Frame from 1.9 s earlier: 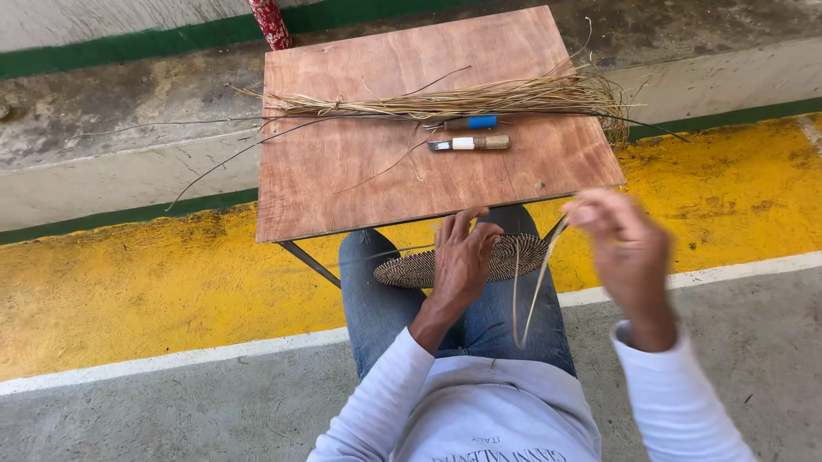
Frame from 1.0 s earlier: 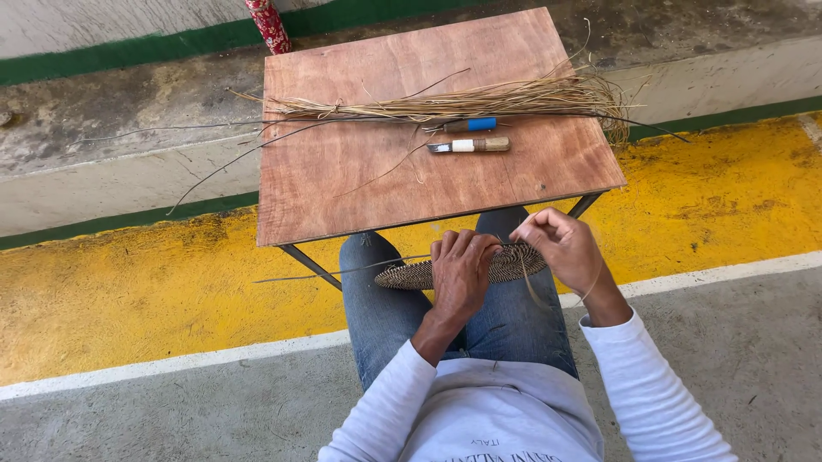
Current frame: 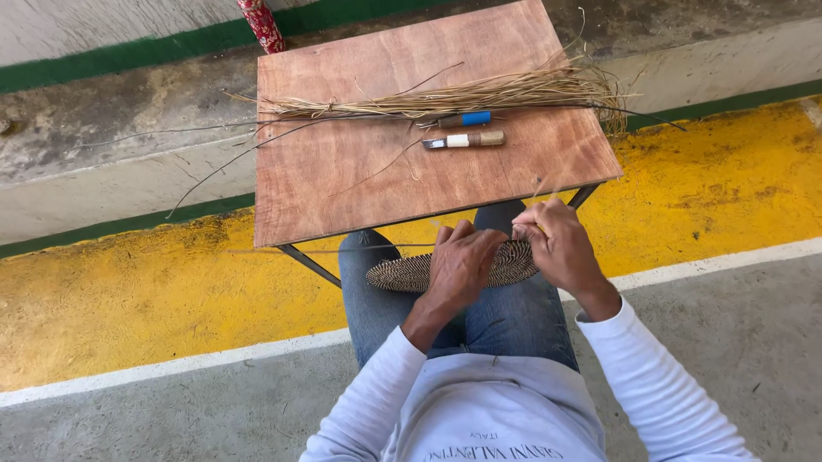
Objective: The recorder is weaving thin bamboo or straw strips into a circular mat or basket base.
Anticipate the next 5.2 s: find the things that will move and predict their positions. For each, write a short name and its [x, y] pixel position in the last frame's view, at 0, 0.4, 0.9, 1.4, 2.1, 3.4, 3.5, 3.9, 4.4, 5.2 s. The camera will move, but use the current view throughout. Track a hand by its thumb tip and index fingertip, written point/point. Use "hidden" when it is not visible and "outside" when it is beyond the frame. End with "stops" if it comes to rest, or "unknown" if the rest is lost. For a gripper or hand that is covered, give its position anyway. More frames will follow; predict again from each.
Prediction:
thin pale weaving strip: [542, 186] [524, 177] [506, 202] [688, 299] [529, 313] [549, 307] [568, 276] [568, 271] [562, 242] [558, 212]
left hand: [498, 254]/[506, 241] [488, 252]/[512, 232] [497, 251]/[515, 233] [496, 249]/[510, 234] [498, 255]/[497, 246] [486, 270]/[482, 257] [473, 270]/[466, 259] [472, 255]/[462, 245] [487, 256]/[482, 248] [497, 251]/[491, 248]
right hand: [521, 228]/[521, 224] [517, 231]/[517, 220] [567, 230]/[565, 233] [793, 257]/[762, 253] [524, 225]/[525, 220] [524, 274]/[513, 258] [525, 274]/[511, 259] [523, 276]/[504, 261] [519, 265]/[506, 240] [518, 255]/[519, 242]

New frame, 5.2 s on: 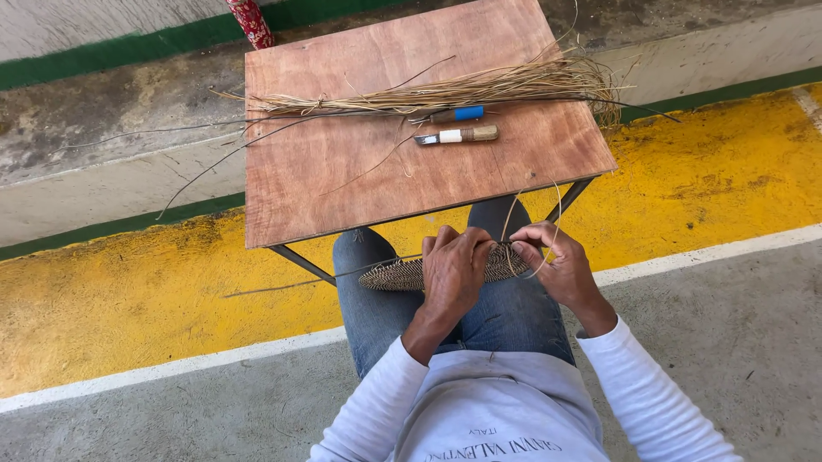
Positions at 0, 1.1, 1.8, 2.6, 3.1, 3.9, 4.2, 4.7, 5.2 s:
thin pale weaving strip: [556, 205] [533, 169] [504, 142] [498, 172] [619, 271] [528, 296] [547, 293] [517, 284] [513, 202]
left hand: [494, 246]/[488, 244] [494, 251]/[503, 236] [490, 247]/[504, 228] [491, 251]/[507, 229] [485, 249]/[499, 229] [483, 249]/[482, 239] [485, 251]/[479, 243] [492, 254]/[489, 243] [490, 247]/[487, 243]
right hand: [515, 249]/[516, 237] [511, 222]/[513, 218] [507, 247]/[512, 233] [496, 262]/[501, 237] outside/[802, 334] [517, 219]/[518, 214] [507, 222]/[510, 220] [497, 232]/[492, 238] [507, 248]/[510, 243]

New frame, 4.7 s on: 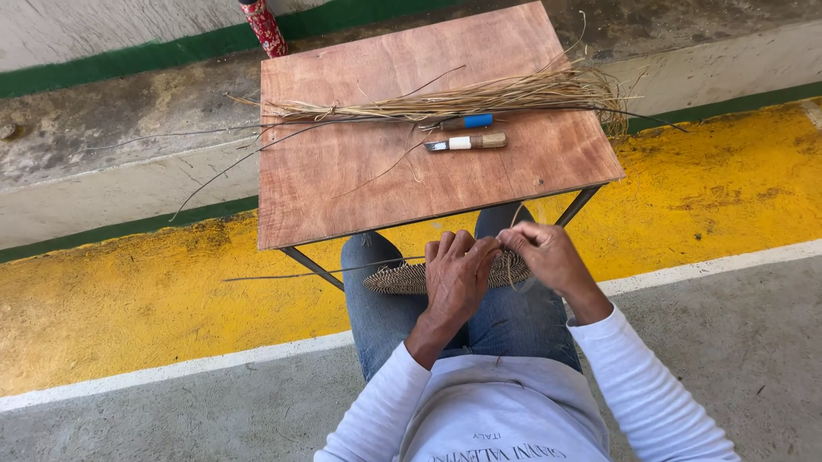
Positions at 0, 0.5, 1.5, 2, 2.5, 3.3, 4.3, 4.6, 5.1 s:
thin pale weaving strip: [524, 285] [521, 202] [503, 155] [532, 246] [527, 330] [555, 303] [561, 267] [560, 257] [516, 209]
left hand: [500, 254]/[497, 243] [497, 248]/[495, 243] [488, 248]/[502, 231] [486, 248]/[500, 234] [487, 255]/[496, 242] [489, 259]/[488, 249] [489, 263]/[487, 253] [489, 263]/[487, 253] [485, 258]/[462, 254]
right hand: [505, 233]/[500, 239] [515, 248]/[518, 243] [501, 249]/[502, 239] [648, 247]/[653, 240] [657, 217]/[644, 196] [508, 240]/[502, 239] [506, 246]/[502, 249] [506, 244]/[499, 249] [512, 252]/[509, 245]

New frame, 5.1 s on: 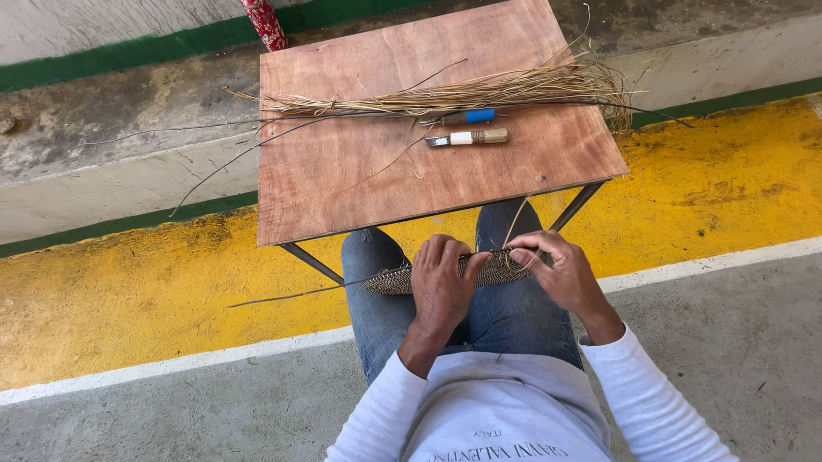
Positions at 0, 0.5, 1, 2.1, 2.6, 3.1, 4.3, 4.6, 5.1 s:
thin pale weaving strip: [520, 209] [556, 209] [536, 187] [510, 183] [575, 266] [490, 317] [538, 272] [522, 218] [517, 205]
left hand: [488, 258]/[465, 254] [488, 255]/[479, 250] [489, 250]/[489, 240] [481, 262]/[497, 240] [480, 260]/[497, 239] [479, 256]/[479, 246] [480, 256]/[476, 250] [480, 259]/[460, 256] [479, 251]/[477, 244]
right hand: [516, 252]/[513, 245] [512, 254]/[511, 245] [506, 253]/[512, 243] [504, 254]/[504, 247] [687, 289]/[665, 286] [542, 219]/[536, 208] [501, 238]/[494, 247] [501, 257]/[499, 250] [499, 258]/[499, 241]

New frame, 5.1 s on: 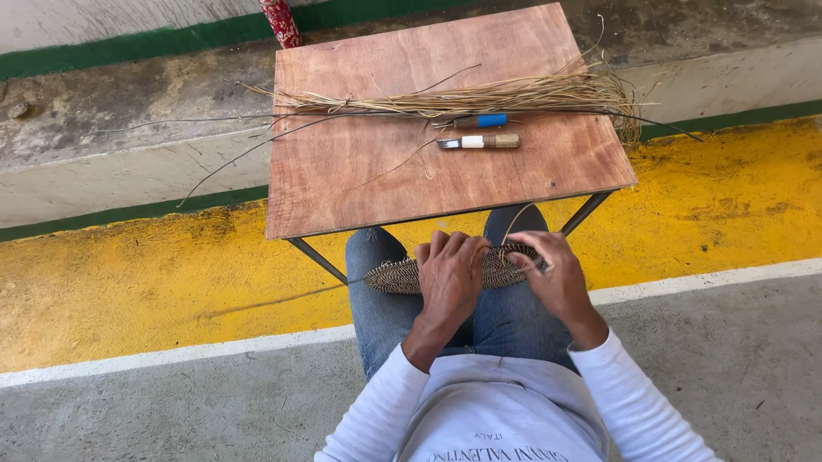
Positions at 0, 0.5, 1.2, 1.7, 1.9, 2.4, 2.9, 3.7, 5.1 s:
thin pale weaving strip: [527, 207] [545, 185] [499, 161] [497, 231] [597, 270] [538, 318] [552, 294] [532, 239] [529, 196]
left hand: [488, 251]/[486, 244] [487, 255]/[487, 246] [480, 255]/[500, 234] [480, 257]/[501, 236] [477, 256]/[498, 235] [484, 259]/[490, 241] [488, 256]/[483, 251] [489, 285]/[467, 279] [484, 265]/[491, 250]
right hand: [507, 259]/[508, 242] [509, 235]/[512, 230] [499, 251]/[502, 240] [590, 251]/[583, 247] [784, 311]/[756, 313] [525, 229]/[521, 219] [514, 233]/[510, 229] [507, 273]/[511, 267] [513, 246]/[514, 240]

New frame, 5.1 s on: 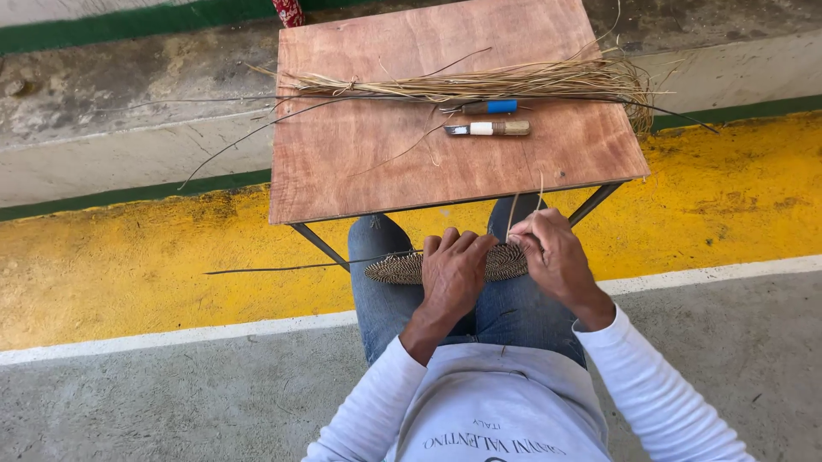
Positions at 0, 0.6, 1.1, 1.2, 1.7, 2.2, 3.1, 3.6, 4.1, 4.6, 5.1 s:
thin pale weaving strip: [537, 186] [517, 163] [499, 182] [495, 189] [601, 282] [532, 286] [543, 233] [534, 193] [510, 198] [494, 207] [562, 261]
right hand: [518, 238]/[520, 231] [509, 231]/[511, 222] [515, 244]/[515, 238] [530, 244]/[531, 240] [793, 327]/[747, 323] [511, 226]/[510, 217] [503, 239]/[497, 238] [509, 233]/[511, 229] [508, 233]/[507, 223] [529, 234]/[533, 231] [702, 262]/[704, 272]

